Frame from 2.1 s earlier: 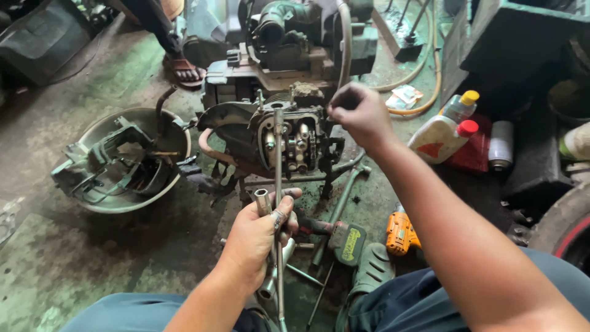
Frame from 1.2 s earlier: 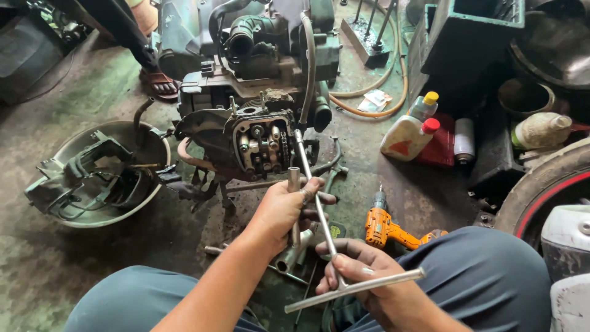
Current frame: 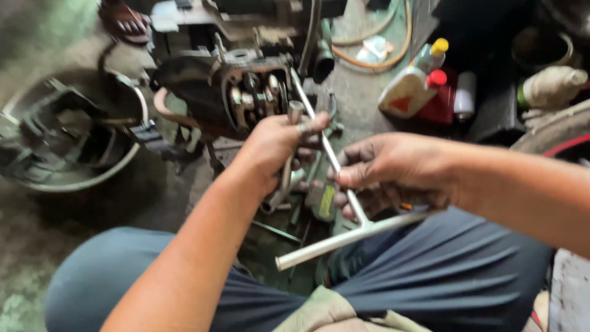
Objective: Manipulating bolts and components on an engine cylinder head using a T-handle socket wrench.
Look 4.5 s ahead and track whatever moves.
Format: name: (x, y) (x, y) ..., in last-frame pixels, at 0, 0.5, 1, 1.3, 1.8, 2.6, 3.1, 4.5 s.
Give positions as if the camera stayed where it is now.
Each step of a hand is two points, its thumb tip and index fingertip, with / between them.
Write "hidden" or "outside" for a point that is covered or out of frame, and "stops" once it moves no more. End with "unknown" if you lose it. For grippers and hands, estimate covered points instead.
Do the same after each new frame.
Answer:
long steel T-handle socket wrench: (330, 155) (324, 147) (331, 146) (331, 144) (331, 154) (322, 147) (322, 142) (320, 147)
T-shaped tubular spark plug wrench: (288, 171) (288, 162) (293, 162) (293, 165) (297, 158) (284, 155) (286, 151) (281, 157)
left hand: (323, 117)/(323, 129) (318, 113)/(320, 118) (322, 111)/(324, 116) (321, 115)/(322, 119) (318, 113)/(322, 113) (309, 100)/(318, 113) (312, 98)/(318, 110) (306, 103)/(312, 113)
right hand: (339, 173)/(330, 179) (343, 164)/(318, 166) (346, 164)/(333, 166) (348, 168)/(333, 169) (346, 161)/(318, 162) (333, 162)/(321, 164) (332, 160)/(315, 160) (323, 151)/(310, 151)

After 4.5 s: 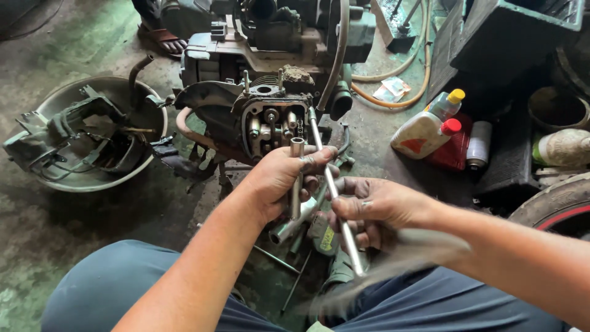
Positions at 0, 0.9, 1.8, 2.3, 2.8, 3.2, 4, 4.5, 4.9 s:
long steel T-handle socket wrench: (335, 194) (317, 196) (317, 204) (231, 178) (226, 183) (36, 185) outside (114, 171) (323, 212)
T-shaped tubular spark plug wrench: (295, 198) (287, 207) (282, 219) (213, 219) (207, 227) (38, 246) outside (119, 244) (285, 244)
long engine bolt: hidden hidden hidden (303, 114) (302, 129) (279, 210) hidden hidden hidden
left hand: (326, 149)/(331, 158) (319, 152)/(325, 162) (318, 168)/(322, 173) (231, 146)/(242, 154) (224, 152)/(236, 160) outside/(42, 145) outside (101, 164)/(134, 170) (329, 195)/(338, 195)
right hand: (338, 200)/(324, 196) (327, 201)/(307, 201) (329, 212)/(320, 218) (304, 115)/(305, 106) (306, 140)/(307, 132) (299, 224)/(300, 220) (101, 185)/(103, 181) (175, 295)/(177, 267) unknown

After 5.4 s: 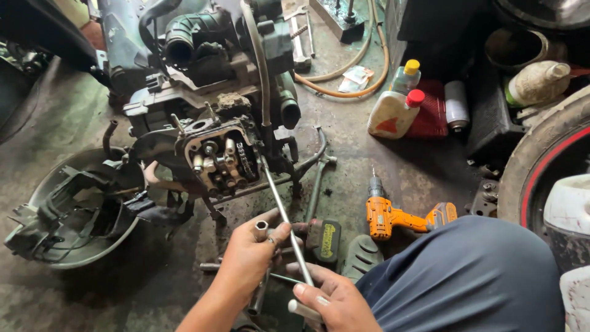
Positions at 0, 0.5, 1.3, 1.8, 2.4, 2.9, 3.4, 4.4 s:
long steel T-handle socket wrench: (287, 226) (278, 232) (270, 234) (271, 245) (272, 243) (267, 248) (265, 246) (263, 252)
T-shaped tubular spark plug wrench: (260, 281) (247, 290) (250, 277) (136, 321) (201, 290) (191, 287) (208, 270) (419, 294)
left hand: (288, 226)/(292, 211) (278, 231)/(281, 216) (269, 229)/(272, 229) (266, 304)/(249, 297) outside outside outside/(242, 330) outside
right hand: (299, 289)/(288, 273) (277, 303)/(281, 251) (260, 312)/(266, 259) (293, 318)/(262, 297) (291, 330)/(287, 319) (306, 300)/(304, 280) (216, 291)/(205, 264) (414, 246)/(439, 230)

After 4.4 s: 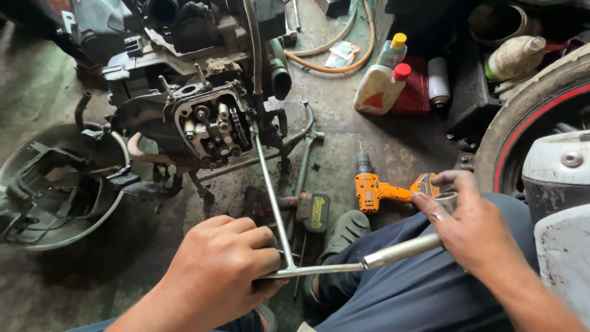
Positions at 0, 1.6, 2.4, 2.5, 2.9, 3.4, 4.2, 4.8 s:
long steel T-handle socket wrench: (273, 200) (330, 179) (322, 194) (304, 184) (300, 190) (300, 191) (292, 187) (287, 189)
T-shaped tubular spark plug wrench: (419, 242) hidden hidden (488, 244) (418, 252) (421, 246) (413, 240) (386, 243)
left hand: (277, 284)/(260, 273) (322, 272)/(309, 271) (324, 275)/(336, 248) (328, 272)/(337, 243) (330, 263)/(335, 238) (333, 261)/(339, 236) (320, 278)/(322, 221) (303, 266)/(315, 240)
right hand: (416, 197)/(440, 183) (410, 167)/(403, 183) unknown

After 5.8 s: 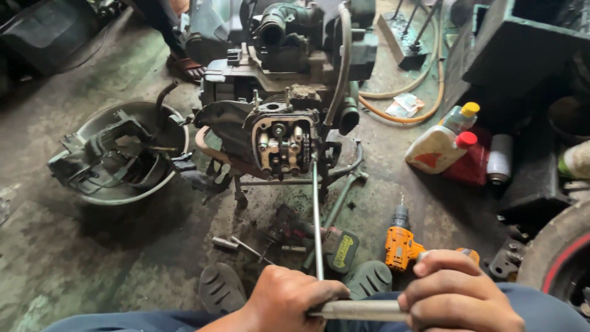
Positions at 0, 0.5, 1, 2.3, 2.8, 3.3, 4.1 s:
long steel T-handle socket wrench: (317, 226) (314, 232) (312, 237) (341, 243) (342, 225) (333, 230) (319, 236)
T-shaped tubular spark plug wrench: (387, 310) (387, 307) (365, 311) hidden (520, 306) (509, 307) (488, 308)
left hand: (321, 316)/(341, 292) (330, 313)/(332, 296) (333, 316)/(330, 304) (373, 296)/(365, 282) (387, 319)/(363, 300) (363, 327)/(334, 309) outside/(308, 324)
right hand: outside/(417, 327) (421, 311)/(421, 307) (387, 317)/(393, 312) unknown

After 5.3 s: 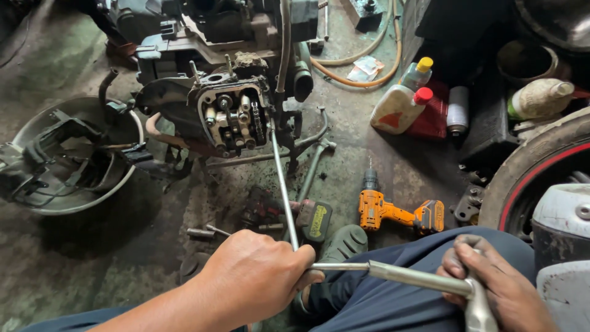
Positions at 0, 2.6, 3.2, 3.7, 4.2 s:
left hand: (318, 282)/(286, 275) (300, 267)/(303, 265) (303, 267)/(304, 266) (308, 269)/(299, 271) (300, 268)/(297, 270)
right hand: (469, 246)/(457, 252) (384, 231)/(378, 237) (384, 245)/(372, 229) (348, 259)/(346, 235) (381, 248)/(381, 228)

